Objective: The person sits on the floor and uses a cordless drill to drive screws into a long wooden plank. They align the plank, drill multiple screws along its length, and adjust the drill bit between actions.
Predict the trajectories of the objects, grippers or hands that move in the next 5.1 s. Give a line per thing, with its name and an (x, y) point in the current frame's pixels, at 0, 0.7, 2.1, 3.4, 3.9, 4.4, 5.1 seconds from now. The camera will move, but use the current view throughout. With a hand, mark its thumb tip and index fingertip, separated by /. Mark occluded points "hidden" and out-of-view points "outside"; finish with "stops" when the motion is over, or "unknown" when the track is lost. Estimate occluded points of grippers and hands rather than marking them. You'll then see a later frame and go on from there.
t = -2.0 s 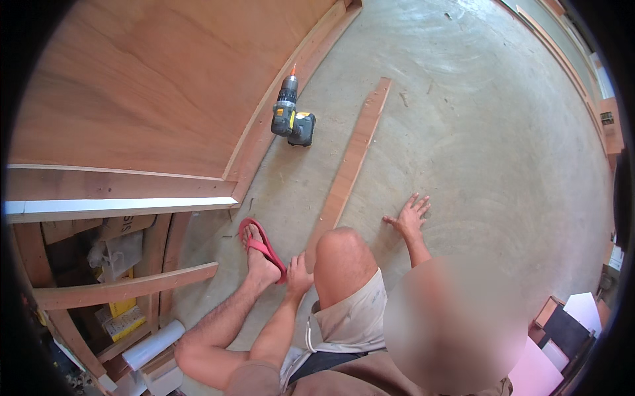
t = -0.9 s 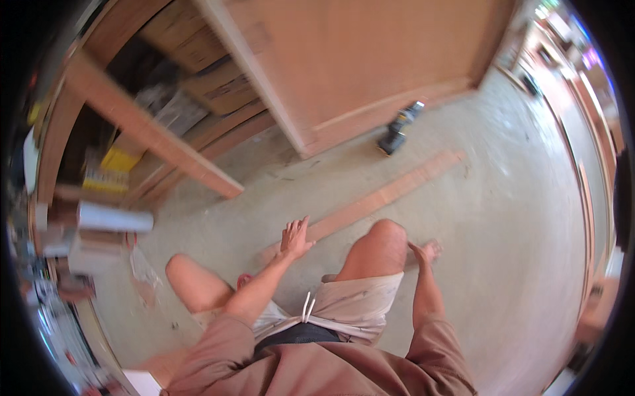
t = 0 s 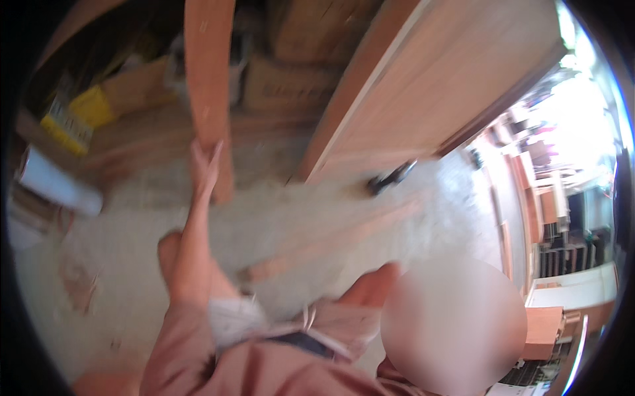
long plywood plank with screw holes: (209, 79) (245, 65) (404, 198) (392, 216) (375, 224) (367, 230) (358, 236)
left hand: (220, 144)/(203, 137) (235, 160)/(221, 153) (278, 240)/(284, 205) (292, 247)/(300, 229) (294, 252)/(294, 248) (300, 253)/(300, 252) (317, 255)/(313, 256)
right hand: (395, 271)/(378, 275) (369, 183)/(363, 177) (394, 193)/(379, 180) (385, 201)/(380, 207) (377, 199)/(386, 224) (381, 204)/(389, 225) (402, 219)/(394, 219)

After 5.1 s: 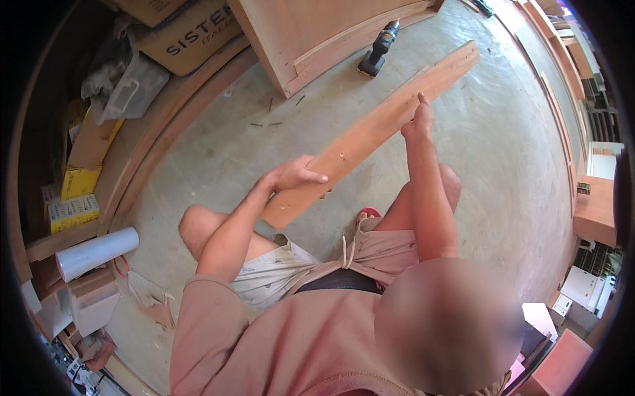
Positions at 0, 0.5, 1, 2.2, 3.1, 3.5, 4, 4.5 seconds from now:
reddish plywood plank with tapered end: (399, 132) (399, 132) (399, 132) (362, 131) (326, 155) (335, 169) (308, 169) (315, 169)
long plywood plank with screw holes: (372, 132) (388, 134) (407, 133) (385, 160) (385, 160) (385, 160) (397, 175) (394, 179)
left hand: (329, 176)/(331, 176) (349, 180)/(349, 163) (347, 192)/(345, 181) (290, 211)/(274, 195) (298, 213)/(286, 202) (320, 235)/(313, 225) (325, 238)/(312, 222) (327, 239)/(318, 228)
right hand: (420, 91)/(411, 94) (389, 83)/(405, 85) (345, 103)/(357, 95) (346, 105)/(363, 97) (388, 119)/(388, 122) (396, 137)/(400, 138) (406, 158)/(415, 156) (395, 151)/(414, 163)

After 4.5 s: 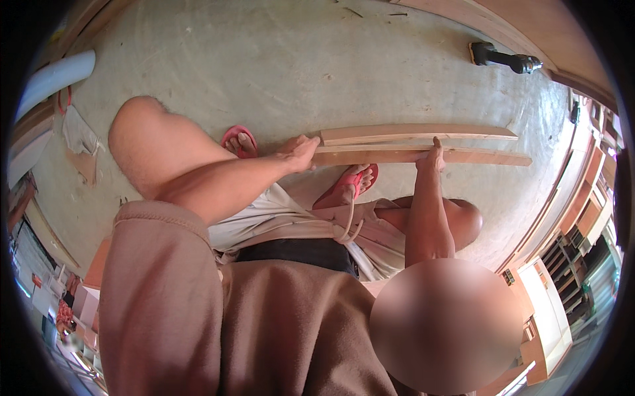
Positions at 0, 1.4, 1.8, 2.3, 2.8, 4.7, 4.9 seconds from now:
long plywood plank with screw holes: (413, 155) (410, 151) (410, 147) stops
right hand: (434, 135)/(436, 155) (446, 145)/(438, 146) (444, 138)/(437, 140) (441, 134)/(435, 140) (435, 127)/(430, 140) (426, 125)/(432, 149) (427, 128)/(433, 152)

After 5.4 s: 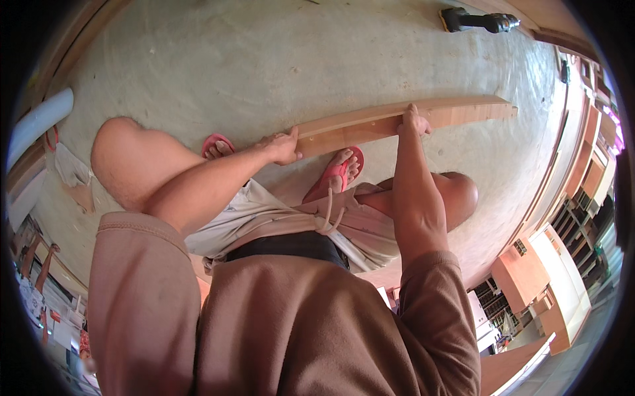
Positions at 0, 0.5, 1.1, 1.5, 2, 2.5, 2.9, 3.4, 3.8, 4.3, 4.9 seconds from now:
reddish plywood plank with tapered end: (390, 110) (392, 108) (395, 106) (395, 108) (395, 100) (432, 110) (433, 110) (425, 109) (420, 112) stops
long plywood plank with screw holes: (390, 126) (387, 123) (386, 122) (383, 122) (386, 118) (416, 131) (423, 134) (405, 137) (390, 141) (388, 140) (395, 134)
left hand: (298, 156)/(289, 130) (331, 149)/(356, 126) (333, 147)/(347, 120) (303, 123)/(295, 132) (299, 121)/(289, 126) (363, 142)/(344, 117) (369, 143)/(362, 114) (350, 144)/(345, 121) (342, 147)/(339, 124) (341, 148)/(337, 123) (336, 149)/(337, 123)
right hand: (406, 103)/(420, 125) (401, 102)/(418, 127) (397, 100)/(412, 123) (400, 101)/(416, 125) (407, 94)/(412, 118) (460, 115)/(445, 103) (463, 121)/(450, 104) (453, 118)/(443, 106) (451, 117)/(442, 111) (451, 116)/(444, 110) (447, 113)/(434, 107)

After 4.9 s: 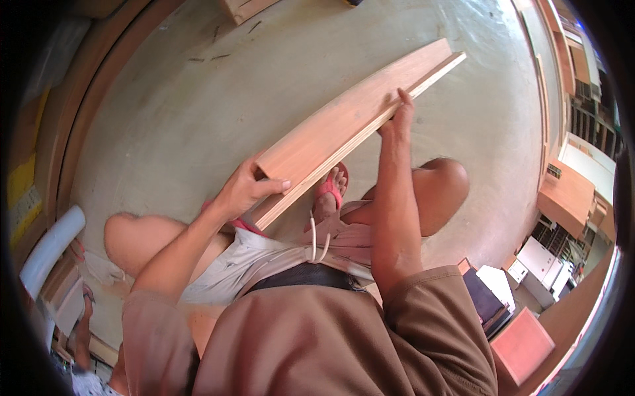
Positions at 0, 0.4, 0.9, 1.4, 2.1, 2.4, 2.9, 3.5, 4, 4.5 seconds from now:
reddish plywood plank with tapered end: (353, 111) (357, 108) (352, 101) (351, 99) (352, 103) (351, 104) (351, 105) (351, 106) (358, 99) (356, 100)
long plywood plank with screw holes: (363, 134) (365, 130) (359, 121) stops
left hand: (289, 185)/(288, 158) (287, 182)/(281, 163) (283, 172)/(258, 143) (287, 179)/(257, 141) (286, 165)/(283, 159) (283, 159)/(289, 167) (283, 162)/(276, 168) (284, 174)/(280, 172) stops
right hand: (399, 87)/(387, 88) (398, 88)/(385, 87) (387, 84)/(379, 85) (382, 82)/(376, 90) (362, 86)/(389, 103) (363, 87)/(391, 103) (363, 85)/(388, 101) (362, 89)/(390, 104) (366, 88)/(387, 109) (365, 89)/(384, 112)

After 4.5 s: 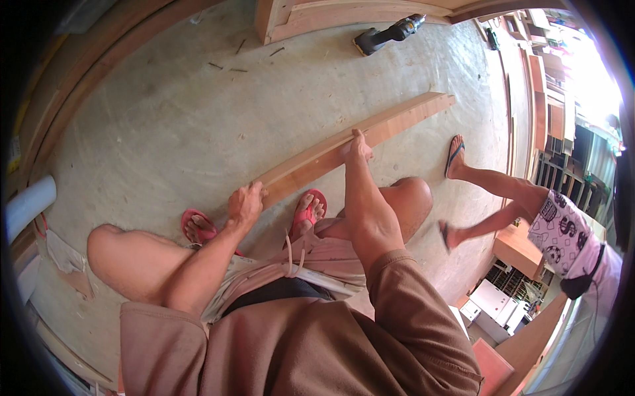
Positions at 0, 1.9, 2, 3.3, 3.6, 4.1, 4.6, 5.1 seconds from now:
reddish plywood plank with tapered end: (343, 139) (333, 147) (330, 148) (294, 154) (295, 153) (298, 150) (367, 114) (361, 117)
long plywood plank with screw holes: (339, 155) (335, 163) (330, 164) (291, 173) (292, 171) (296, 169) (371, 129) (365, 130)
left hand: (262, 192)/(258, 192) (263, 194)/(260, 190) (257, 199)/(254, 195) (247, 201)/(241, 187) (255, 192)/(242, 186) (248, 183)/(239, 188) stops
right hand: (352, 130)/(364, 153) (350, 165)/(339, 149) (343, 166)/(333, 152) (339, 159)/(335, 150) (341, 160)/(336, 151) (344, 160)/(339, 150) (339, 158)/(334, 148) (326, 156)/(321, 145)

